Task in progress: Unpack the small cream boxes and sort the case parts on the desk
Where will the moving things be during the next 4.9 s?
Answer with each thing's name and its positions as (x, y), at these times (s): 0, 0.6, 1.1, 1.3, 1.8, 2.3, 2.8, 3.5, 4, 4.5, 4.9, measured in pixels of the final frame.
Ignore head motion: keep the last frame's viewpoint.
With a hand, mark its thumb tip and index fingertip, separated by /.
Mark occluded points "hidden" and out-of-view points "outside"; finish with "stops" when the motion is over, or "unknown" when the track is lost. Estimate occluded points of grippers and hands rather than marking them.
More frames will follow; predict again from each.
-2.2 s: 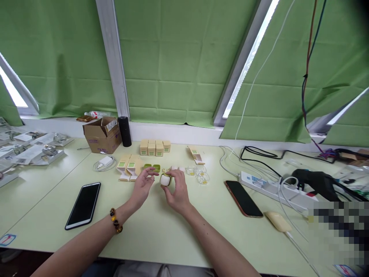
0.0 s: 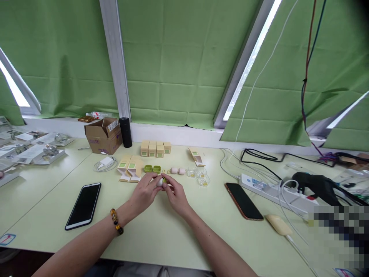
green plastic case shell: (164, 181) (165, 181) (165, 182) (165, 182) (170, 175) (166, 181) (164, 183) (152, 204) (153, 206) (156, 203) (164, 184)
pinkish-white rounded insert: (160, 182) (162, 184) (160, 182) (159, 180) (150, 170) (149, 170) (151, 169) (173, 172) (177, 175) (182, 177) (182, 177)
left hand: (160, 186)/(164, 177) (161, 187)/(167, 179) (158, 185)/(163, 176) (159, 184)/(162, 176) (147, 169)/(149, 164) (148, 171)/(149, 166) (148, 169)/(149, 165) (176, 176)/(175, 171) (184, 182)/(182, 178) (179, 173)/(180, 171) (160, 173)/(162, 170)
right hand: (164, 183)/(161, 174) (166, 183)/(159, 175) (163, 186)/(160, 174) (162, 187)/(160, 174) (169, 179)/(170, 170) (166, 184)/(165, 176) (164, 187)/(164, 178) (152, 213)/(149, 200) (155, 216)/(151, 205) (157, 212)/(153, 201) (165, 190)/(165, 178)

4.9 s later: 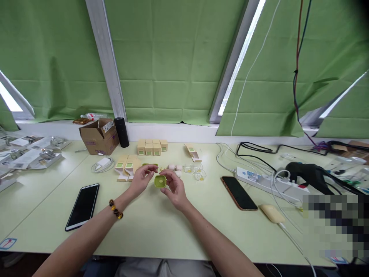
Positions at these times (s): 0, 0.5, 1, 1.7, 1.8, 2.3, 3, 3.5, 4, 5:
left hand: (156, 171)/(158, 168) (158, 186)/(161, 174) (155, 176)/(154, 169) (155, 180)/(156, 178) (156, 181)/(157, 174) (154, 178)/(157, 175) (156, 179)/(157, 177) (156, 179)/(156, 180) (155, 179)/(157, 170) (158, 182)/(158, 170)
right hand: (161, 187)/(161, 176) (165, 180)/(163, 173) (159, 185)/(161, 170) (166, 178)/(162, 172) (166, 178)/(161, 172) (159, 182)/(161, 172) (160, 184)/(160, 173) (159, 185)/(159, 174) (160, 185)/(160, 173) (164, 182)/(162, 175)

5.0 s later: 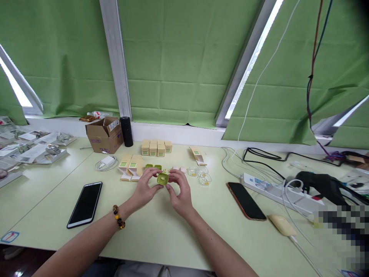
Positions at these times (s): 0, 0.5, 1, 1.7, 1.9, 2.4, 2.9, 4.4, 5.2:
green plastic case shell: (163, 178) (164, 185) (165, 184) (164, 183) (164, 183) (158, 175) (153, 170) (154, 167) (158, 178)
tiny yellow clip: (163, 179) hidden hidden (164, 183) (164, 183) (165, 188) (170, 179) stops
left hand: (162, 184)/(162, 172) (163, 187)/(165, 179) (161, 185)/(165, 178) (161, 183)/(163, 177) (161, 184)/(163, 176) (157, 178)/(156, 170) (154, 174)/(151, 164) (150, 170)/(151, 173) (155, 179)/(155, 186)
right hand: (168, 185)/(167, 177) (171, 183)/(165, 183) (170, 183)/(166, 185) (171, 184)/(166, 185) (171, 184)/(166, 186) (171, 187)/(166, 188) (175, 178)/(171, 179) (179, 172)/(176, 174) (178, 173)/(175, 175)

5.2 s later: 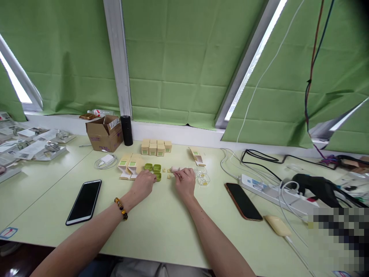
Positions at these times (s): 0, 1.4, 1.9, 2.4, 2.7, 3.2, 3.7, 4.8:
left hand: (154, 178)/(154, 185) (149, 171)/(151, 171) (149, 171)/(151, 171) (149, 172)/(151, 171) (149, 171)/(151, 171) (148, 172)/(150, 171) (148, 169)/(150, 167) (170, 151)/(170, 142)
right hand: (177, 172)/(174, 174) (172, 175)/(170, 178) (191, 170)/(189, 169) (185, 180)/(180, 173) (187, 179)/(183, 174) (187, 180)/(184, 172) (157, 197)/(161, 200) (158, 196)/(162, 199)

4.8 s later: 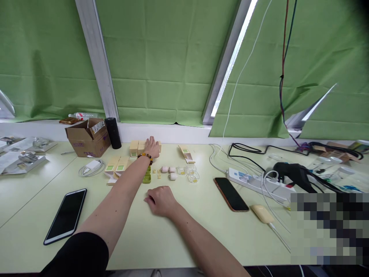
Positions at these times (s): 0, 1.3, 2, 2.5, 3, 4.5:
small cream box: (158, 147) (154, 181) (157, 183) (159, 185) (155, 188) (155, 184)
left hand: (160, 152)/(159, 142) (148, 172)/(145, 172) (152, 186)/(150, 173) (151, 187)/(153, 175) (158, 195)/(154, 189) (148, 190)/(159, 181)
right hand: (148, 200)/(152, 201) (159, 189)/(161, 174) (160, 193)/(163, 174) (159, 195)/(166, 175) (157, 194)/(148, 195) (159, 197)/(160, 179)

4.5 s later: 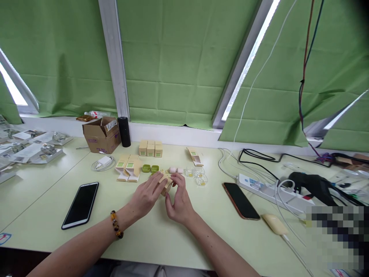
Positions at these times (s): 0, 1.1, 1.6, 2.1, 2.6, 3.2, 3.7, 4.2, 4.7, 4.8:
small cream box: (165, 182) (167, 182) (166, 182) (161, 178) (163, 182) (156, 176) (151, 165) (156, 167) (165, 177) (166, 177)
green case with clear lid: hidden hidden (165, 182) (161, 178) (165, 177) (170, 176) (173, 182) (169, 189) (169, 193) (169, 193)
left hand: (157, 188)/(169, 180) (156, 189)/(165, 179) (157, 189)/(165, 174) (154, 184)/(159, 168) (156, 187)/(168, 176) (148, 181)/(161, 168) (149, 174)/(144, 159) (149, 169)/(154, 167) (155, 175)/(160, 170) (156, 175)/(158, 169)
right hand: (167, 195)/(170, 178) (177, 184)/(182, 173) (185, 180)/(178, 174) (170, 189)/(169, 189) (170, 185)/(168, 182) (178, 176)/(178, 180) (177, 176)/(178, 179) (172, 183)/(171, 179) (171, 184)/(166, 177) (172, 183)/(168, 176)

